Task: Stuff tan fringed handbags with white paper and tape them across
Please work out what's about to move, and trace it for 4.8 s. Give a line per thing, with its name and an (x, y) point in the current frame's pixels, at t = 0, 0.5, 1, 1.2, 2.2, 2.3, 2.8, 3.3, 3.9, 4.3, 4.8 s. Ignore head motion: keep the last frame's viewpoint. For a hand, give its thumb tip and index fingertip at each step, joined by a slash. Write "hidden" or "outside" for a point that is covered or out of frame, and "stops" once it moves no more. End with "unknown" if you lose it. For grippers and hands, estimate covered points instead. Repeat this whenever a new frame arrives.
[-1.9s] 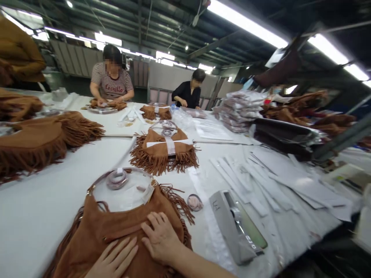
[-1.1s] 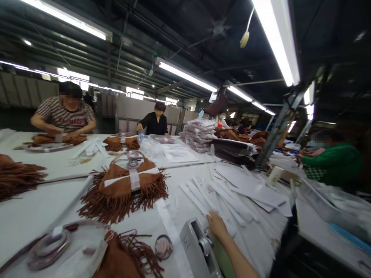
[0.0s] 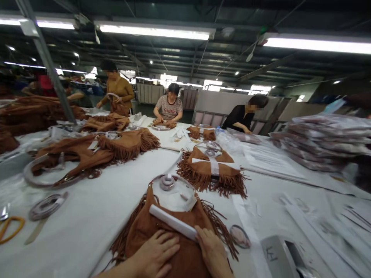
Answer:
tan fringed handbag: (171, 236) (168, 242) (169, 243) (173, 244) (173, 239) (173, 237) (171, 237) (171, 233) (167, 239) (168, 241) (171, 240)
folded white paper strip: (174, 222) (173, 223) (162, 245) (170, 248) (173, 245) (173, 246) (173, 245) (173, 242) (169, 248) (171, 248) (174, 251)
left hand: (168, 267)/(182, 248) (172, 263)/(176, 253) (178, 263)/(176, 255) (174, 255)/(173, 254) (174, 245)/(174, 245) (174, 244)/(175, 243) (174, 250)/(181, 243) (176, 252)/(179, 243) (173, 260)/(178, 252) (170, 254)/(179, 251) (171, 256)/(178, 251)
right hand: (200, 236)/(196, 230) (198, 237)/(193, 232) (191, 247)/(187, 252) (208, 249)/(203, 249) (189, 248)/(190, 249) (186, 248)/(187, 250) (186, 242)/(186, 247) (173, 205)/(178, 206) (181, 201)/(181, 205) (181, 190)/(180, 193) (181, 199)/(183, 197)

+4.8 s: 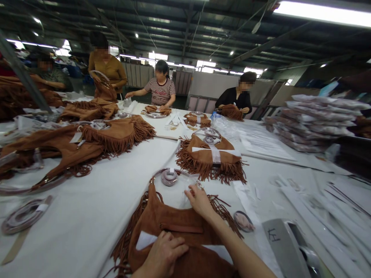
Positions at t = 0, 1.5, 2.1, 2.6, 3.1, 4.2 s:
tan fringed handbag: (179, 235) hidden (178, 252) stops
folded white paper strip: (183, 246) hidden (147, 247) (184, 257) stops
translucent paper band: (179, 200) (182, 207) (178, 189) (182, 191) (184, 186) (186, 251)
right hand: (186, 193)/(188, 189) (182, 211)/(184, 212) (179, 197)/(180, 202) (181, 192)/(182, 195) (181, 188)/(184, 194) (192, 260)/(181, 259)

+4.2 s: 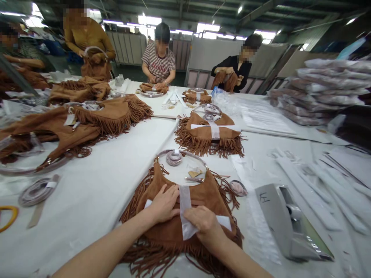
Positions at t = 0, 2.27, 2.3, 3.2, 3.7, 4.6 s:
translucent paper band: (186, 210) (184, 231) (183, 232) (183, 225) (183, 228) (184, 223)
left hand: (179, 209)/(181, 192) (167, 242)/(188, 230) (169, 241)/(189, 229) (171, 248)/(190, 239) (171, 257)/(189, 244) (181, 255)/(183, 248)
right hand: (192, 218)/(182, 217) outside outside (197, 259)/(188, 252) outside (193, 248)/(184, 251)

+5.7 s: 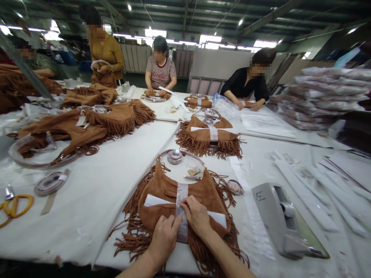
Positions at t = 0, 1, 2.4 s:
left hand: (173, 225)/(180, 218) (188, 248)/(190, 222) (188, 247)/(191, 220)
right hand: (184, 203)/(184, 206) (258, 212)/(253, 211) (297, 269)/(294, 271)

